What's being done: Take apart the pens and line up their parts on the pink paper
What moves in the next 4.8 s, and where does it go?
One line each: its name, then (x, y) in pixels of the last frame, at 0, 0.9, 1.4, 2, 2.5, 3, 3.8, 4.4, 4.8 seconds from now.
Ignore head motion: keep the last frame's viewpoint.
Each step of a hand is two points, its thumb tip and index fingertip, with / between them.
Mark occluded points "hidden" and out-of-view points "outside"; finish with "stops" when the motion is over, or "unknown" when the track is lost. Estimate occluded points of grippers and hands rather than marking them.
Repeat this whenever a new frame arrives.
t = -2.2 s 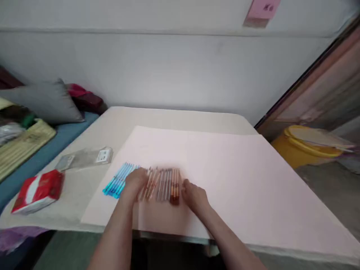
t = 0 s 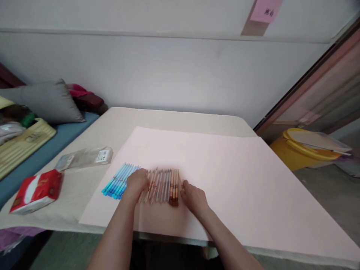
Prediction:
peach pen barrel with brown end: hidden hidden hidden hidden hidden hidden (177, 180) (179, 187) (174, 186)
left hand: (145, 185)/(146, 179) (151, 177)/(152, 178) (150, 180)/(152, 180) (151, 180)/(152, 181) (151, 179)/(153, 180) (160, 177)/(158, 181) (170, 168)/(171, 165) (172, 170)/(173, 169) (172, 170)/(170, 173)
right hand: (185, 190)/(184, 187) (184, 190)/(184, 187) (185, 190)/(184, 187) (185, 190)/(184, 187) (184, 189)/(184, 187) (185, 189)/(184, 187) (180, 185)/(177, 184) (180, 184)/(176, 194) (174, 186)/(176, 196)

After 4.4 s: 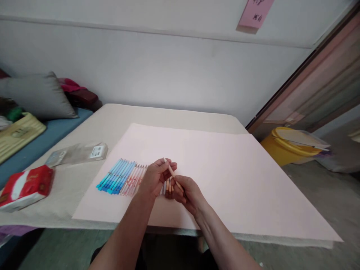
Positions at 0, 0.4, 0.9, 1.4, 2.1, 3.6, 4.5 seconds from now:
peach pen barrel with brown end: (175, 178) (171, 177) (172, 175) (173, 173) (172, 174) (177, 182) (180, 187)
pale pen tip section: (167, 163) (164, 164) (165, 163) (167, 162) (165, 164) (158, 163) (159, 164)
left hand: (169, 162)/(170, 162) (168, 162)/(167, 165) (171, 166)/(171, 165) (171, 165)/(172, 164) (171, 165)/(170, 166) (162, 162)/(161, 165) (163, 162)/(161, 163)

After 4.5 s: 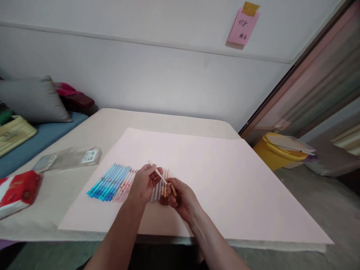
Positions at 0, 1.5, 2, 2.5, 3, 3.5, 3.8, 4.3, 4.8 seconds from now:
peach pen barrel with brown end: (174, 191) (181, 184) (180, 182) (179, 184) (181, 182) hidden hidden hidden hidden
thin white pen refill: (163, 178) (171, 178) (169, 174) (168, 177) (173, 183) (178, 187) (177, 187) (176, 184) (175, 180)
left hand: (157, 165)/(155, 167) (158, 168)/(157, 168) (168, 173)/(168, 175) (169, 176)/(168, 180) (174, 181)/(173, 184) (179, 183)/(177, 184) (180, 183)/(178, 183) (184, 185)/(180, 185) (183, 184)/(180, 185)
right hand: (173, 179)/(168, 182) (177, 185)/(176, 180) (177, 184)/(175, 178) (173, 182)/(173, 179) (180, 181)/(176, 176) (178, 182)/(175, 180) (180, 188)/(175, 187) (182, 190)/(175, 186) (179, 187)/(175, 183)

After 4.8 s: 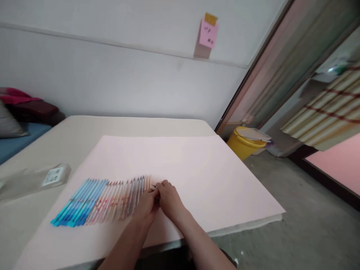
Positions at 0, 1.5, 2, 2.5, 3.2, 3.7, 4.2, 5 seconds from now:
thin white pen refill: (155, 187) (184, 142) hidden hidden hidden hidden hidden (185, 145)
right hand: (160, 193)/(156, 190) (185, 142)/(183, 142) (186, 142)/(183, 140) (180, 142)/(177, 144) (181, 137)/(180, 139) (182, 140)/(182, 141) (181, 139)/(180, 139) (185, 137)/(182, 138)

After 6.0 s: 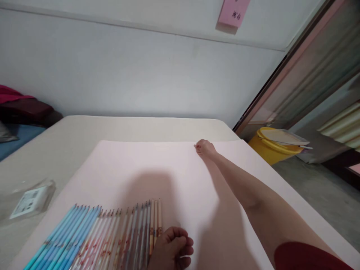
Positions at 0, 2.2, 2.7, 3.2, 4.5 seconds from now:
left hand: (189, 236)/(184, 234) (187, 235)/(183, 233) (188, 235)/(184, 233) (177, 220)/(174, 220) (175, 217)/(170, 218)

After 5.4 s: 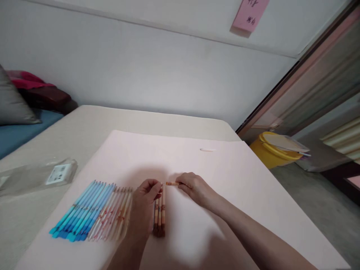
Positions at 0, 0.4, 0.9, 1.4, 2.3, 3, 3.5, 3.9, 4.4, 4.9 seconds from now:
peach pen barrel with brown end: (175, 184) (168, 185) (178, 182) (169, 185) (171, 191) (168, 196) (168, 198) (169, 192) (203, 159) (210, 143)
pale pen tip section: (161, 184) (160, 185) (158, 187) (157, 188) (156, 190) (156, 187) hidden hidden hidden hidden
left hand: (161, 183)/(161, 185) (160, 185)/(161, 187) (163, 185)/(163, 182) (158, 184)/(162, 183) (154, 186)/(154, 179) (159, 189)/(157, 174) (163, 191)/(159, 173) (163, 188)/(158, 173) (166, 190)/(163, 181) (176, 191)/(172, 184)
right hand: (179, 184)/(176, 186) (174, 185)/(170, 186) (178, 185)/(176, 186) (178, 182)/(174, 183) (178, 192)/(174, 193) (176, 199)/(172, 202) (175, 200)/(171, 205) (175, 196)/(170, 196) (203, 161)/(199, 160) (209, 145)/(208, 142)

